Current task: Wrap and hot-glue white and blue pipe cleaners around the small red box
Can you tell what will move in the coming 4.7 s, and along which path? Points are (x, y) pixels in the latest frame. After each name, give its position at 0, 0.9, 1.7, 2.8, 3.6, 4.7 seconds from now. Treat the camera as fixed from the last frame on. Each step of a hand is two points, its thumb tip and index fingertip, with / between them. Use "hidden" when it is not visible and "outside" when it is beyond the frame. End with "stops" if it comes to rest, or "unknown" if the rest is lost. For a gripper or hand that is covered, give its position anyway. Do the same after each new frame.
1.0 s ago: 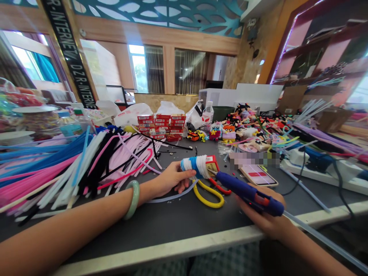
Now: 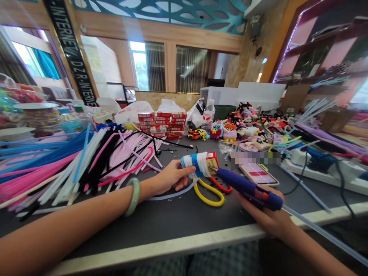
left hand: (199, 168)/(191, 175) (197, 166)/(192, 173) (197, 166)/(191, 173) (194, 161)/(190, 173) (191, 157)/(187, 174) (186, 152)/(186, 177)

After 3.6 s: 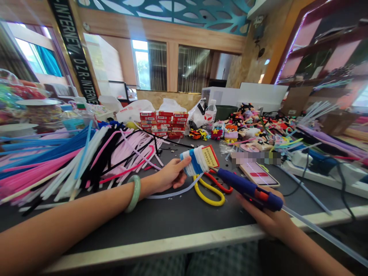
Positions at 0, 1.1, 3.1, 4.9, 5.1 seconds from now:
small red box wrapped in blue and white pipe cleaners: (200, 160) (199, 160) (155, 129) (176, 164) (181, 172)
dark blue hot glue gun: (250, 190) (251, 192) (210, 150) (214, 147) (214, 147)
pale bluish-white pipe cleaner: (179, 192) (179, 192) (179, 192) hidden (241, 194)
left hand: (192, 156)/(188, 173) (187, 151)/(187, 177) (150, 124)/(150, 121) (179, 156)/(181, 147) (187, 165)/(196, 148)
right hand: (238, 195)/(239, 198) (237, 196)/(238, 200) (221, 172)/(223, 172) unknown

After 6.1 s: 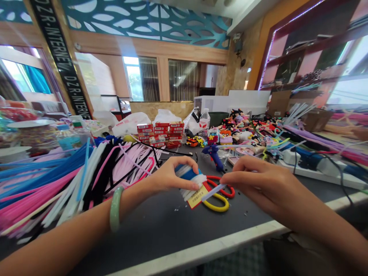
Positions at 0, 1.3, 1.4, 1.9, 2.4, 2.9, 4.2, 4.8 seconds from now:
small red box wrapped in blue and white pipe cleaners: (191, 186) (198, 194) (198, 194) (199, 189) (197, 178) (196, 175) (200, 190) (194, 171)
pale bluish-white pipe cleaner: (220, 187) (210, 192) (211, 192) (211, 189) (210, 182) (211, 180) hidden hidden
left hand: (200, 189)/(195, 177) (207, 198)/(200, 184) (207, 198)/(201, 185) (209, 197)/(202, 184) (211, 196)/(201, 180) (205, 188)/(201, 178) (197, 187)/(189, 169) (195, 163)/(186, 157)
right hand: (234, 181)/(218, 185) (217, 188)/(218, 193) (217, 187)/(219, 192) (219, 182)/(220, 188) (219, 178)/(222, 184) (220, 176)/(220, 180) (220, 182)/(213, 185) (212, 178)/(204, 172)

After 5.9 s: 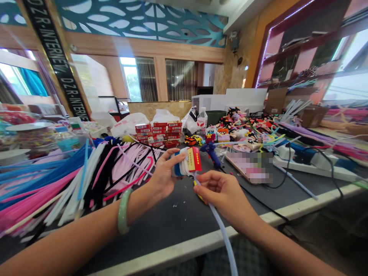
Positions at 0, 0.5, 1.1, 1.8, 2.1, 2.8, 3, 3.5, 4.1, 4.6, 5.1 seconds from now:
small red box wrapped in blue and white pipe cleaners: (186, 163) (185, 165) (186, 165) (188, 169) (190, 173) (191, 182) (193, 185) (197, 194) (205, 211) (209, 228) (211, 201)
pale bluish-white pipe cleaner: (222, 226) (225, 222) (229, 222) (235, 214) (200, 182) (202, 184) (204, 185) (214, 187) (212, 196) (215, 203) (208, 194)
left hand: (187, 154)/(177, 152) (191, 160)/(180, 155) (194, 166)/(186, 160) (198, 172)/(190, 165) (200, 175)/(193, 168) (201, 181)/(193, 172) (203, 185)/(196, 175) (205, 196)/(197, 181) (204, 202)/(196, 182) (203, 216)/(196, 192) (209, 183)/(196, 175)
right hand: (189, 191)/(197, 184) (190, 192)/(194, 186) (194, 190)/(195, 189) (197, 183)/(203, 191) (203, 187)/(204, 192) (205, 187)/(206, 192) (207, 188)/(209, 193) (214, 189)/(216, 192) (219, 189)/(225, 200) (240, 211)/(239, 235) (229, 185)/(229, 196)

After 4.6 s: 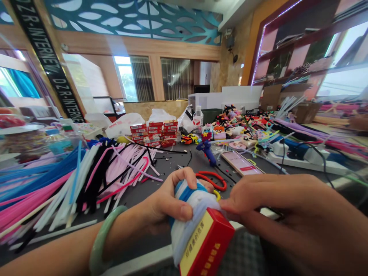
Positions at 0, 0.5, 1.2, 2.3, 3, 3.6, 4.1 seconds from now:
small red box wrapped in blue and white pipe cleaners: (198, 228) (203, 201) (187, 174) (178, 166) (180, 167) (185, 176) (190, 175)
pale bluish-white pipe cleaner: (205, 202) (199, 193) (187, 173) (184, 170) (187, 172) (189, 174) (195, 173)
left hand: (192, 217)/(188, 191) (199, 182)/(189, 174) (185, 162)/(182, 165) (180, 159)/(169, 157) (178, 156)/(173, 158) (186, 165)/(185, 166) (201, 185)/(193, 173)
right hand: (229, 210)/(227, 234) (220, 184)/(220, 195) (199, 185)/(204, 192) (190, 180)/(197, 190) (198, 181)/(201, 175) (204, 179)/(196, 185) (206, 172)/(202, 177)

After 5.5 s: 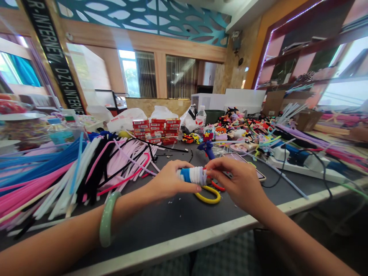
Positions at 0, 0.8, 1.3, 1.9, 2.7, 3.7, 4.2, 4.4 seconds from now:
small red box wrapped in blue and white pipe cleaners: (194, 176) (194, 178) (194, 183) (194, 185) (187, 175) (183, 172) (183, 175) (184, 175)
dark blue hot glue gun: (208, 149) (208, 149) (208, 149) (208, 149) (208, 149) (237, 155) (228, 175) (225, 177)
pale bluish-white pipe cleaner: (204, 176) (205, 178) (205, 181) (203, 183) (191, 172) (185, 169) (186, 172) (187, 172)
left hand: (203, 190)/(198, 175) (204, 189)/(201, 177) (202, 189)/(200, 178) (207, 190)/(197, 184) (195, 178)/(191, 174) (189, 173)/(188, 171) (190, 177)/(190, 173) (191, 178)/(190, 174)
right hand: (209, 170)/(206, 174) (211, 167)/(208, 171) (210, 168)/(207, 170) (208, 172)/(201, 175) (216, 158)/(225, 165) (228, 167)/(224, 162) (224, 191)/(223, 184) (223, 193)/(222, 192)

